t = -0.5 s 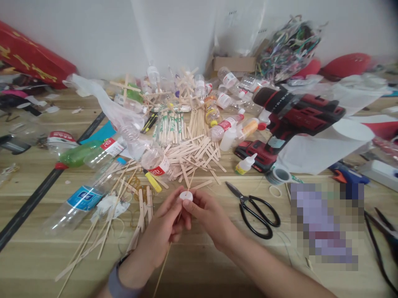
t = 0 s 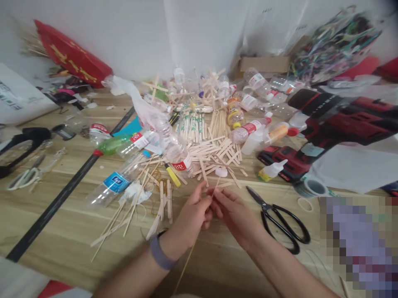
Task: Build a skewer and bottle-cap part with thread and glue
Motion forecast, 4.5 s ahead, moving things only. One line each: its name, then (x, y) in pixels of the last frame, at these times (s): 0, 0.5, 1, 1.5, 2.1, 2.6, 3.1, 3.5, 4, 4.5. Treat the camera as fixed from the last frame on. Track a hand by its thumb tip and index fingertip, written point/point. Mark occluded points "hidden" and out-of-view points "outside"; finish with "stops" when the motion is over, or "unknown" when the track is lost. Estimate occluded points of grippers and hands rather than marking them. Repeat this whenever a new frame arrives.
wooden skewer with crossed sticks: (204, 217) (224, 205) (226, 209) (228, 193) stops
white bottle cap: (221, 172) (227, 163) (221, 164) stops
thin piece of thread: hidden hidden hidden (193, 207) (202, 209) (200, 210) (202, 212) (203, 213) (205, 209) (197, 206)
left hand: (214, 195)/(210, 183) (173, 201)/(179, 202) (188, 214)/(195, 216) (167, 200)/(173, 200) (185, 207)/(190, 199) (195, 211)/(202, 198) (197, 213)/(203, 205) (199, 215)/(205, 215) (197, 231)/(198, 231) (186, 217)/(189, 221)
right hand: (214, 186)/(209, 194) (218, 170)/(221, 175) (218, 184)/(216, 178) (220, 216)/(216, 226) (219, 206)/(210, 194) (206, 210)/(199, 212) (209, 212)/(205, 217) (209, 216)/(208, 218) (199, 227)/(200, 230) (206, 220)/(202, 221)

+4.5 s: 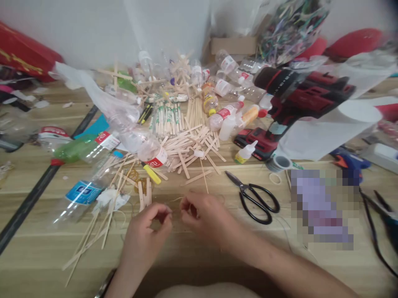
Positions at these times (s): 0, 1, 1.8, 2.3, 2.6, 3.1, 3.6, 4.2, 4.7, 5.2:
thin piece of thread: (177, 201) (175, 208) (176, 202) (173, 210) (176, 208) (178, 202) (178, 201) (175, 198) stops
left hand: (165, 215)/(169, 218) (169, 215)/(174, 219) (167, 211)/(169, 216) (171, 210)/(171, 217) (172, 210)/(173, 212) (172, 210)/(178, 205) (174, 208)/(178, 215) (164, 208)/(168, 211) (167, 210)/(170, 215) (167, 211)/(171, 215)
right hand: (187, 213)/(182, 215) (181, 212)/(175, 215) (184, 210)/(185, 213) (180, 209)/(175, 214) (183, 208)/(178, 213) (185, 203)/(182, 210) (184, 203)/(185, 212) (187, 197)/(186, 203) (184, 203)/(185, 210) (185, 201)/(184, 208)

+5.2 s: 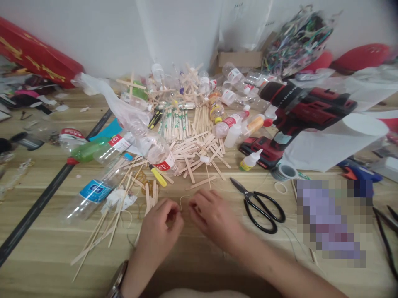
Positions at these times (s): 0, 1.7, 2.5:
thin piece of thread: (183, 199) (225, 199) hidden
gray tape roll: (285, 171) (285, 171) (340, 166)
left hand: (174, 212)/(178, 217) (140, 200)/(139, 190) (254, 217)/(258, 192)
right hand: (191, 204)/(190, 210) (247, 209)/(226, 195) (336, 182)/(324, 177)

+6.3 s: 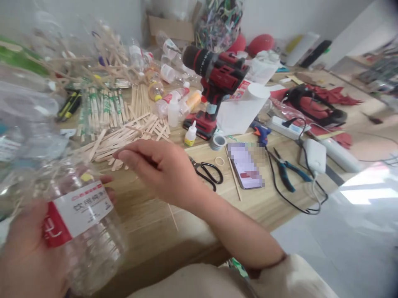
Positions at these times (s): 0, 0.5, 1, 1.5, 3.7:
thin piece of thread: (154, 175) (142, 158) (119, 157) (113, 158) (132, 166)
clear bottle with red and white label: (93, 180) (126, 204) (133, 209) (133, 213) hidden
right hand: (124, 152)/(119, 166) (146, 157)/(143, 157) (129, 152)/(122, 155) (126, 149)/(112, 152) (141, 161)/(133, 166)

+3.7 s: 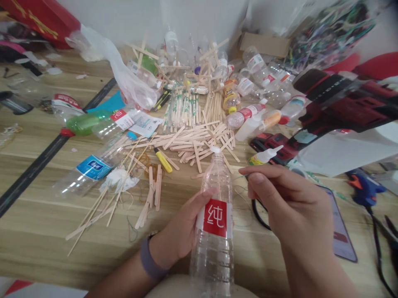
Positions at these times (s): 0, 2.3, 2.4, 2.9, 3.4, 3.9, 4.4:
right hand: (247, 175)/(238, 176) (219, 217)/(214, 188) (219, 217)/(214, 188) (226, 233)/(223, 185) (224, 227)/(216, 190) (231, 230)/(221, 195) (233, 228)/(223, 193)

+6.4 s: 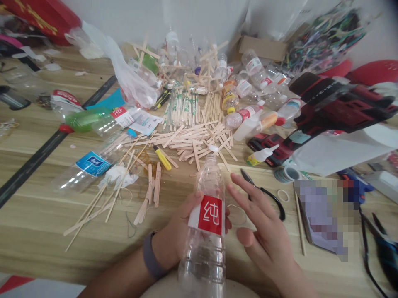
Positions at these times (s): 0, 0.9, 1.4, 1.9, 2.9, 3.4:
thin piece of thread: (235, 211) (240, 217) (256, 194) (263, 202) (282, 219) (272, 203)
clear bottle with red and white label: (206, 222) (205, 228) (203, 252) (198, 262) (189, 250) (186, 244)
left hand: (204, 187)/(225, 212) (206, 194)/(223, 208) (212, 215)/(231, 234) (206, 224)/(232, 242) unknown
right hand: (238, 237)/(227, 187) (251, 207)/(241, 178) (263, 194)/(248, 193) (273, 207)/(255, 205) (294, 234)/(269, 236) (310, 190)/(303, 193)

